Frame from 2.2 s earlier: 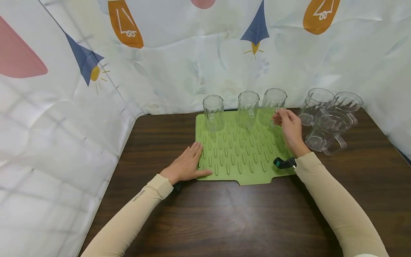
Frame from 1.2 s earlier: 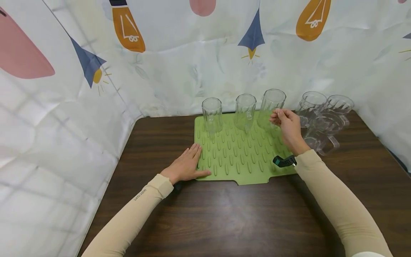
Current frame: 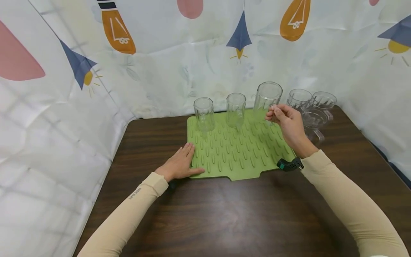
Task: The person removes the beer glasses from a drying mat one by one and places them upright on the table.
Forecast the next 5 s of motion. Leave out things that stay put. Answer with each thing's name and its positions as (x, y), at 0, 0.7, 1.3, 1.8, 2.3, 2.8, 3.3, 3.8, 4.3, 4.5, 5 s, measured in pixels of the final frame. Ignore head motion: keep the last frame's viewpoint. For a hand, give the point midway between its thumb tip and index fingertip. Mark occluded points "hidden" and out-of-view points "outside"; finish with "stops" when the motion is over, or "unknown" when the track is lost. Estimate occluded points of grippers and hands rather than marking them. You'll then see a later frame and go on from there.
clear glass beer mug: (266, 102) (264, 107) (257, 111) (256, 116) (253, 121) (251, 125) (249, 128) stops
left hand: (193, 159) (192, 158) (190, 154) (194, 143) (205, 136) (223, 135) (234, 138) (233, 138) (231, 138) stops
right hand: (266, 107) (266, 117) (259, 128) (259, 131) (253, 137) (252, 141) (252, 148) (246, 148) (241, 146) (240, 147) (263, 130)

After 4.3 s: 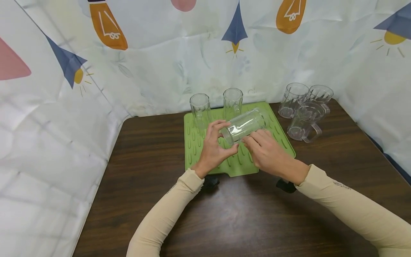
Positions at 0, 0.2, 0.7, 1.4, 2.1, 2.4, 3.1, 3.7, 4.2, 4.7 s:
clear glass beer mug: (244, 126) (245, 125) (245, 124) (247, 122) (249, 123) (250, 123) (250, 123) (249, 121) (256, 115) (266, 106)
left hand: (228, 134) (227, 134) (226, 133) (227, 132) (230, 132) (229, 132) (229, 134) (225, 131) (213, 129) (205, 135)
right hand: (239, 143) (238, 144) (261, 125) (270, 126) (266, 129) (264, 129) (266, 130) (264, 129) (271, 125) (280, 119)

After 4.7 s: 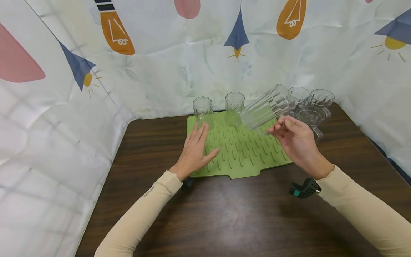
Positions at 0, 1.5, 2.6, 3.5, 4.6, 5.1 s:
clear glass beer mug: (266, 109) (354, 86) (360, 111) (344, 124) (335, 126) (331, 127)
right hand: (279, 120) (362, 101) (366, 124) (348, 136) (340, 136) (337, 136)

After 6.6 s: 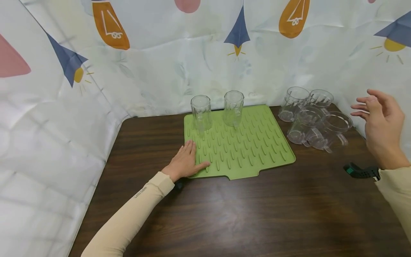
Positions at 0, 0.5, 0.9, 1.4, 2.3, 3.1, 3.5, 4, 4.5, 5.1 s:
right hand: (364, 92) (324, 85) (283, 93) (256, 104) (240, 112) (232, 113) (229, 113) (229, 112) (230, 112) (233, 113)

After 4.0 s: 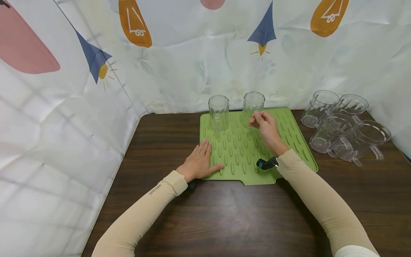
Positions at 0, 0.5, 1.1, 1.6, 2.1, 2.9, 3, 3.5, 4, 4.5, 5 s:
clear glass beer mug: (252, 110) (253, 111) (255, 112) (257, 114) (260, 119) (266, 124) (267, 125) (270, 128) (275, 129) (280, 122) (282, 120)
right hand: (248, 114) (250, 115) (253, 116) (255, 118) (259, 123) (264, 131) (265, 132) (269, 136) (274, 140) (279, 137) (281, 138)

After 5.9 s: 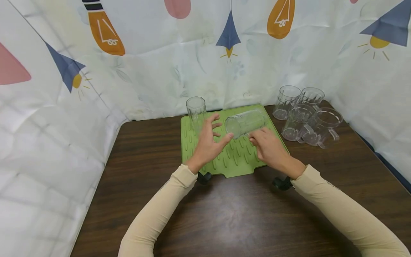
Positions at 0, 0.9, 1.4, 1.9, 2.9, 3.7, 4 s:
left hand: (220, 122) (227, 129) (230, 130) (228, 131) (224, 127) stops
right hand: (244, 140) (241, 145) (239, 145) (238, 145) (259, 122) (256, 128) (257, 129)

